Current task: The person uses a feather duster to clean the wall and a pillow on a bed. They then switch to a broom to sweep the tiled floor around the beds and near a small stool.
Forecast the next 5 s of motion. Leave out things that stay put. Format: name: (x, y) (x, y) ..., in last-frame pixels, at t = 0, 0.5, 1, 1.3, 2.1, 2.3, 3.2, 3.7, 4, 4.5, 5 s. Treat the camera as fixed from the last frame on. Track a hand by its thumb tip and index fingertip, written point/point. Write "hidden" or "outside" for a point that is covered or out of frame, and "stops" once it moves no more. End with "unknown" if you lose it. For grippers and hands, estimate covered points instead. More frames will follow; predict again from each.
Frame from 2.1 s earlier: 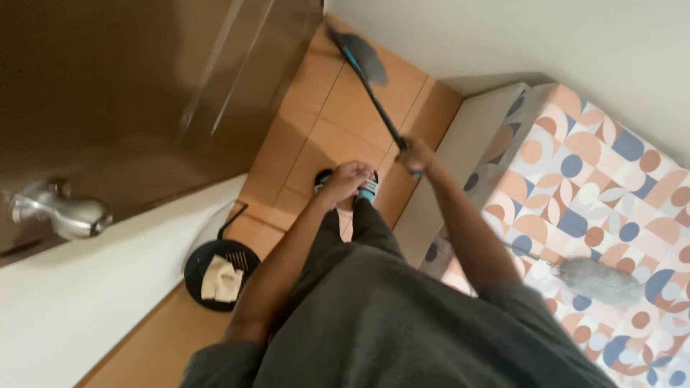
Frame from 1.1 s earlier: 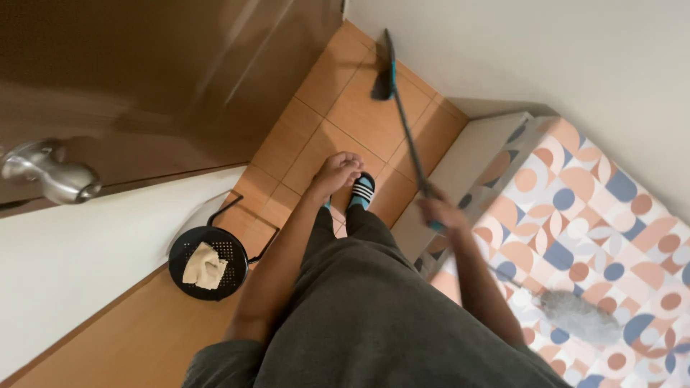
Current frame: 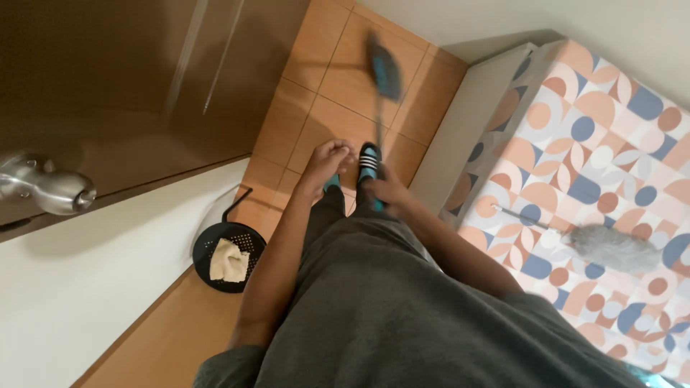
teal and gray broom: (379, 116) (378, 135) (463, 225) (397, 201) (362, 229) (311, 211) (438, 342) outside outside outside outside
left hand: (346, 146)/(353, 147) (369, 155)/(372, 154) (394, 223)/(395, 221) (366, 254)/(369, 254) (321, 272)/(326, 269) (315, 276)/(319, 271) (431, 355)/(442, 343) outside outside outside outside
right hand: (365, 183)/(368, 169) (436, 200)/(438, 207) (489, 296)/(498, 293) (437, 261)/(443, 255) (416, 274)/(412, 268) (349, 260)/(359, 260) (450, 386)/(454, 377) outside outside outside outside

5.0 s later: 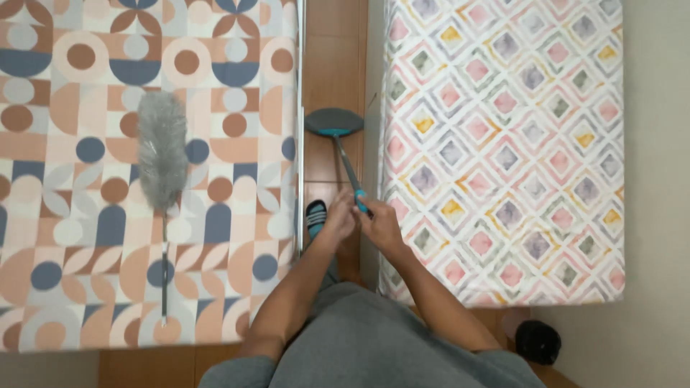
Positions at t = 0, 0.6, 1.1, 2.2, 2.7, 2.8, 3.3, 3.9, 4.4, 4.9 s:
teal and gray broom: (345, 162) (359, 75) outside outside outside outside outside outside outside outside
left hand: (355, 207)/(360, 190) (380, 97)/(384, 110) outside outside outside outside outside outside outside outside
right hand: (356, 213)/(360, 201) (380, 95)/(383, 87) outside outside outside outside outside outside outside outside

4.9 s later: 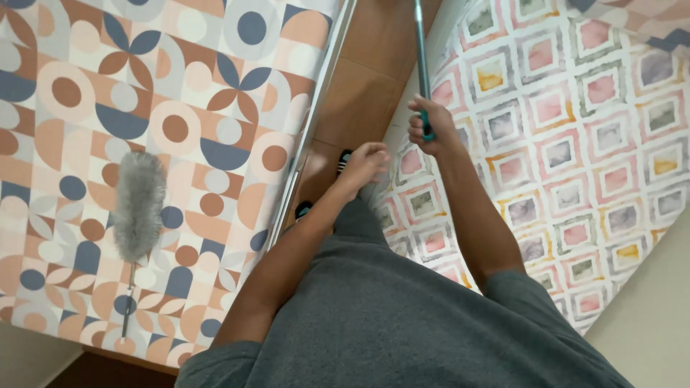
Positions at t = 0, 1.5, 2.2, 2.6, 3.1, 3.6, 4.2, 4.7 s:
teal and gray broom: (420, 48) (357, 193) (374, 172) (357, 192) (388, 111) (340, 196) (314, 288) (304, 259)
left hand: (383, 151)/(385, 147) (329, 292)/(333, 264) (340, 279)/(346, 261) (333, 251)/(337, 237) (335, 248)/(338, 235) (314, 272)/(319, 259) (272, 349)/(280, 336) (265, 370)/(271, 359)
right hand: (415, 101)/(415, 110) (345, 254)/(349, 255) (368, 230)/(365, 237) (351, 233)/(350, 241) (383, 163)/(388, 152) (342, 258)/(350, 239) (329, 331)/(330, 324) (306, 293)/(310, 285)

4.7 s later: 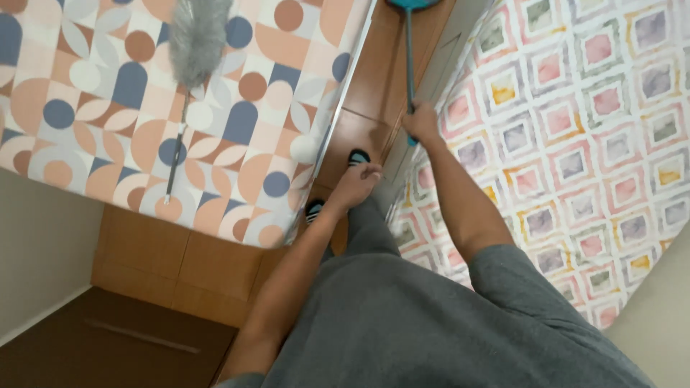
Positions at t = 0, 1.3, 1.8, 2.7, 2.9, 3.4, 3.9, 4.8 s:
teal and gray broom: (410, 59) (347, 250) (394, 223) (365, 285) (330, 294) (281, 330) (177, 331) (107, 330)
left hand: (378, 173)/(379, 169) (333, 311)/(337, 300) (336, 330)/(339, 317) (292, 353)/(294, 334) (289, 368)/(291, 349) (279, 379)/(284, 363) (227, 374)/(229, 356) (116, 349)/(116, 333)
right hand: (406, 112)/(411, 104) (368, 292)/(370, 278) (414, 263)/(419, 253) (425, 327)/(434, 322) (375, 333)/(382, 328) (340, 351)/(349, 340) (244, 341)/(247, 332) (156, 343)/(161, 343)

